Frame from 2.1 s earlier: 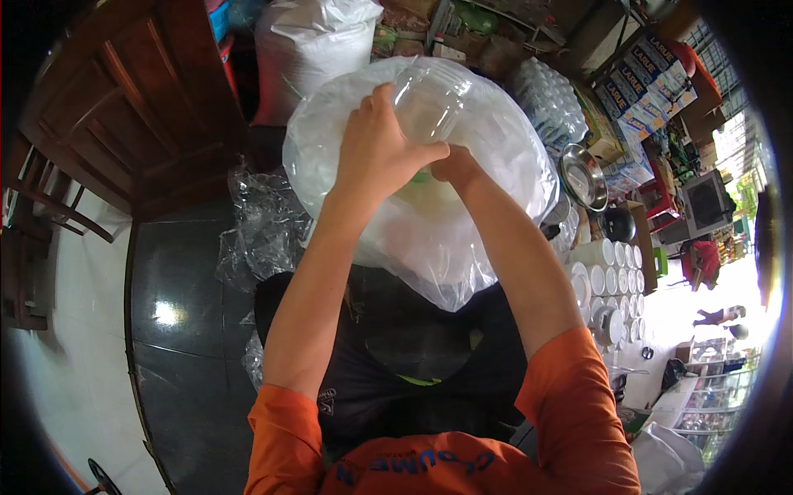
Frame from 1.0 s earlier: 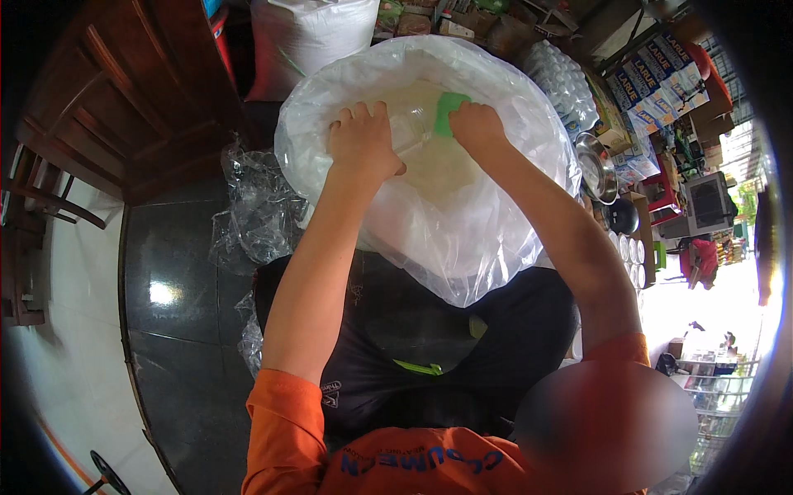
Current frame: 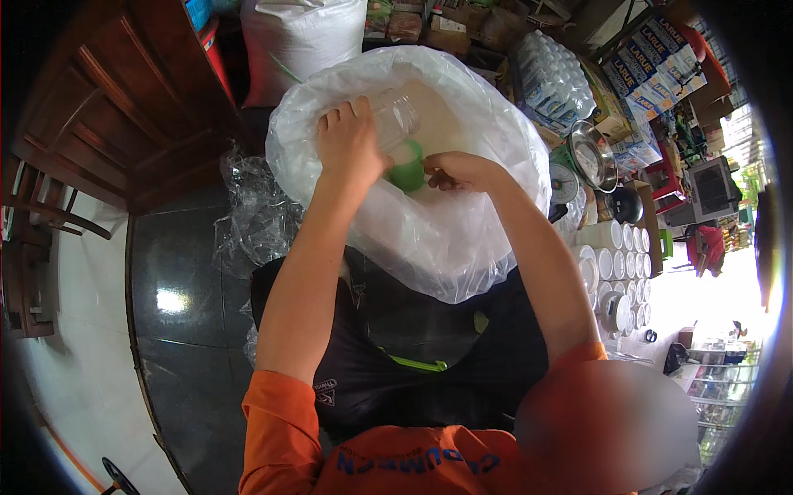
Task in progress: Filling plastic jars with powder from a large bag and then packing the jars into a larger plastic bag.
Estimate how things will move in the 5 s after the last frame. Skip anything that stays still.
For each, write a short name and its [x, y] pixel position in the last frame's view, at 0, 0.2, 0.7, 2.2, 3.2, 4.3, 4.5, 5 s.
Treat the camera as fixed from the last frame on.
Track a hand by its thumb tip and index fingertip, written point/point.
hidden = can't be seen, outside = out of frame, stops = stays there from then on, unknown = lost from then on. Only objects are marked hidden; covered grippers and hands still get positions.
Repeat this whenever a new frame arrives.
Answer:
clear plastic jar: [382, 125] [379, 125] [388, 118] [386, 126] [388, 132] [372, 84] [362, 72] [351, 56]
green plastic scoop cup: [405, 166] [439, 134] [430, 92] [418, 165] [424, 91] [463, 111] [437, 126] [378, 149]
left hand: [381, 158]/[363, 102] [379, 159]/[361, 102] [402, 161]/[367, 106] [390, 161]/[364, 106] [395, 170]/[361, 111] [401, 123]/[341, 81] [398, 104]/[325, 68] [390, 93]/[321, 52]
right hand: [425, 171]/[429, 180] [445, 144]/[445, 154] [443, 114]/[445, 111] [436, 168]/[445, 176] [440, 126]/[440, 114] [490, 132]/[499, 137] [453, 144]/[460, 145] [380, 169]/[383, 168]

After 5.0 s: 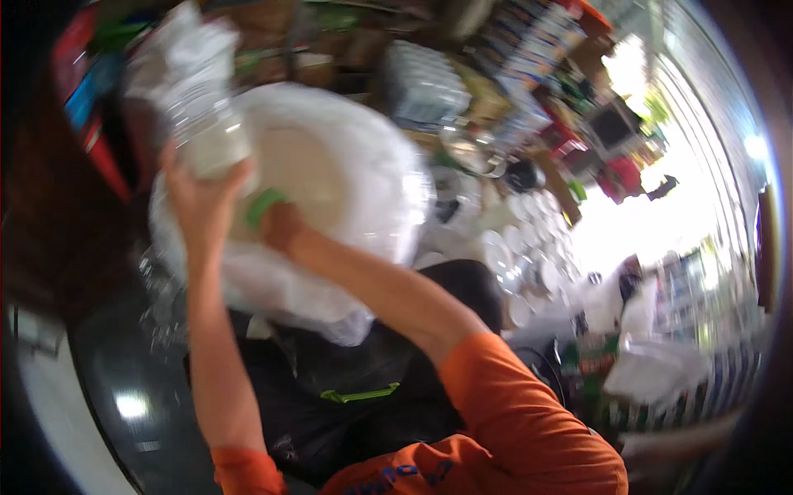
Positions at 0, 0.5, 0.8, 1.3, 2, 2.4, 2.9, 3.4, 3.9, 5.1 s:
clear plastic jar: [208, 134] [231, 136] [209, 143] [247, 158] [265, 162] [260, 158] [239, 151] [241, 156] [240, 150] [210, 136]
green plastic scoop cup: [263, 208] [275, 186] [302, 161] [335, 136] [293, 129] [281, 113] [272, 89] [267, 81] [285, 72] [293, 189]
left hand: [249, 160]/[183, 135] [253, 160]/[200, 120] [228, 167]/[181, 126] [251, 197]/[211, 136] [272, 209]/[231, 140] [275, 202]/[222, 136] [263, 186]/[214, 130] [269, 182]/[219, 131] [268, 181]/[217, 131] [239, 161]/[184, 126]
right hand: [269, 227]/[272, 225] [295, 215]/[294, 213] [314, 178]/[312, 193] [356, 162]/[356, 163] [317, 133]/[327, 132] [297, 136]/[307, 127] [288, 144]/[284, 115] [287, 138]/[287, 118] [301, 129]/[303, 105] [312, 210]/[326, 193]

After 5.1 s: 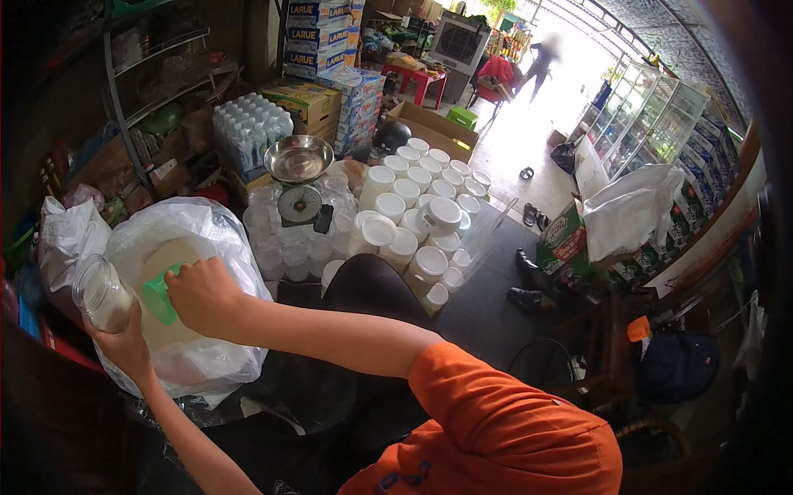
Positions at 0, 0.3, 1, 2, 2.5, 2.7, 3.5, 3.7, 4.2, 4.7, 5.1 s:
clear plastic jar: [104, 295] [104, 298] [111, 300] [117, 301] [124, 287] [124, 284] [117, 304] [109, 302] [112, 299] [127, 291] [164, 267]
green plastic scoop cup: [162, 297] [167, 313] [186, 337] [170, 261] [101, 241] [95, 247] [118, 241] [155, 269] [175, 316] [197, 308] [197, 308]
left hand: [129, 299]/[88, 299] [126, 301]/[88, 303] [133, 306]/[91, 305] [147, 311]/[94, 306] [153, 302]/[99, 293] [154, 301]/[100, 292] [147, 311]/[109, 297] [134, 312]/[95, 308] [133, 303]/[95, 300] [149, 302]/[103, 292] [195, 293]/[137, 266]
right hand: [182, 303]/[185, 284] [188, 320]/[184, 307] [201, 334]/[198, 329] [193, 249]/[202, 253] [117, 227]/[123, 219] [110, 242]/[115, 234] [146, 234]/[154, 228] [163, 265]/[177, 261] [186, 317]/[185, 310] [225, 308]/[229, 297] [285, 354]/[290, 341]

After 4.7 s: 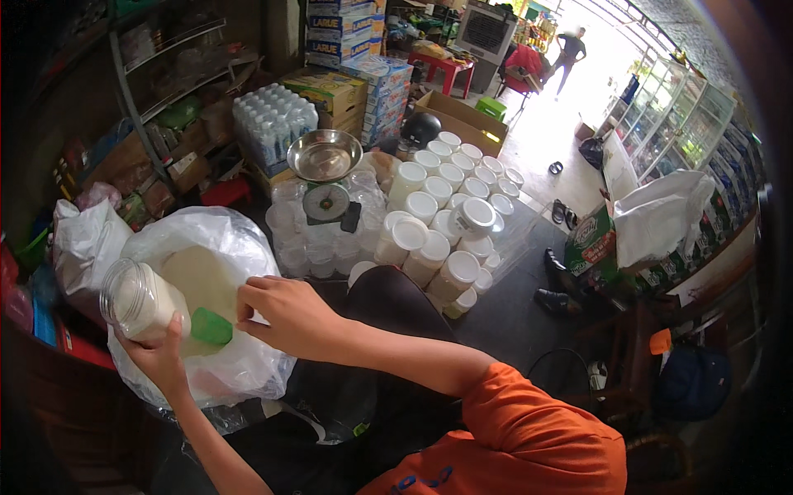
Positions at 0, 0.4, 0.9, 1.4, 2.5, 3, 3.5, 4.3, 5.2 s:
clear plastic jar: [144, 303] [180, 283] [224, 266] [277, 259] [389, 267] [385, 269] [391, 259] [386, 270] [350, 149]
left hand: [167, 315]/[119, 305] [216, 309]/[152, 280] [261, 302]/[195, 261] [313, 296]/[246, 247] [401, 325]/[342, 248] [397, 330]/[341, 252] [396, 330]/[339, 253] [362, 302]/[349, 258] [352, 285]/[336, 255]
right hand: [247, 326]/[252, 314] [311, 373]/[317, 359] [364, 309]/[373, 278] [374, 280]/[378, 254] [387, 304]/[412, 232] [388, 306]/[409, 231] [389, 302]/[412, 225] [385, 317]/[407, 238] [353, 166]/[372, 122]

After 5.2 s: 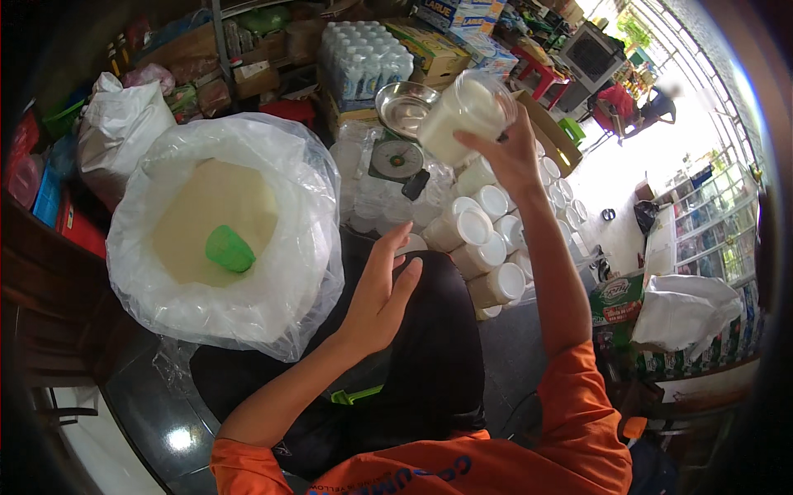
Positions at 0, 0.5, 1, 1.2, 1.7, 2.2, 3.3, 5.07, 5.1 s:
clear plastic jar: [465, 119] [425, 100] stops
green plastic scoop cup: [229, 249] [229, 249] [229, 249] [229, 249] [229, 249] [229, 249] [188, 209] [460, 74] [460, 74]
left hand: [418, 267]/[408, 227] [406, 264]/[396, 225] [404, 266]/[393, 226] [404, 265]/[391, 226] [410, 264]/[402, 225] [258, 263]/[247, 249] [256, 271]/[245, 255] [286, 214]/[244, 169] [285, 214]/[242, 169]
right hand: [458, 137]/[490, 101] [417, 103]/[452, 84] [413, 109]/[453, 86] [412, 110]/[458, 84] [442, 89]/[466, 75] [228, 229]/[232, 213] [204, 227]/[210, 237] [467, 96]/[465, 90] [468, 97]/[465, 91]

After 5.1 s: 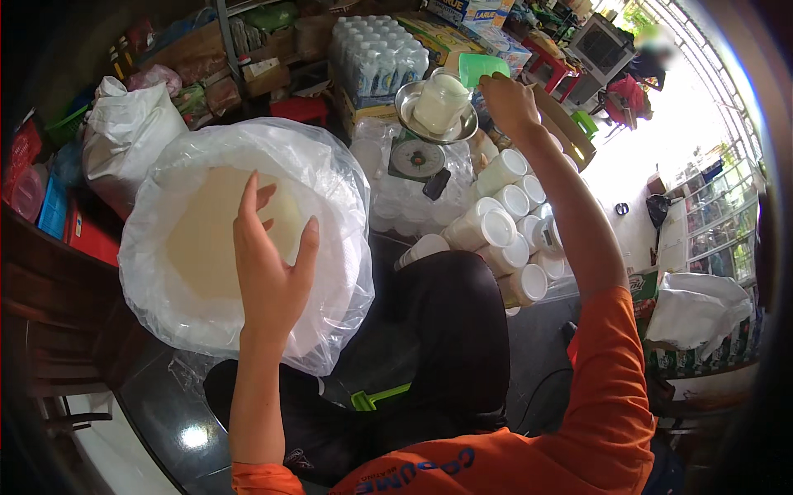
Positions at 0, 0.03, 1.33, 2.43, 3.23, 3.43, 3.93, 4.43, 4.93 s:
clear plastic jar: [441, 104] [441, 104] [441, 104] [441, 104] [441, 104] [441, 104] [445, 103] [431, 101] [503, 121]
green plastic scoop cup: [481, 71] [480, 71] [478, 68] [290, 168] [258, 237] stops
white jar lid: [498, 228] [498, 228] [498, 228] [498, 228] [498, 228] [498, 228] [485, 223] [493, 228] [532, 258]
left hand: [312, 224]/[264, 177] [311, 224]/[262, 177] [318, 228]/[268, 179] [372, 258]/[326, 214] [378, 257]/[330, 198] [430, 276]/[426, 222] [457, 140]/[410, 95] [447, 110]/[404, 81] [516, 130]/[472, 92]
right hand: [489, 94]/[487, 88] [490, 95]/[487, 89] [482, 86]/[486, 84] [340, 155]/[321, 170] [447, 258]/[456, 253] [489, 237]/[515, 212] [474, 242]/[507, 205] [480, 246]/[520, 210] [515, 277]/[564, 241]

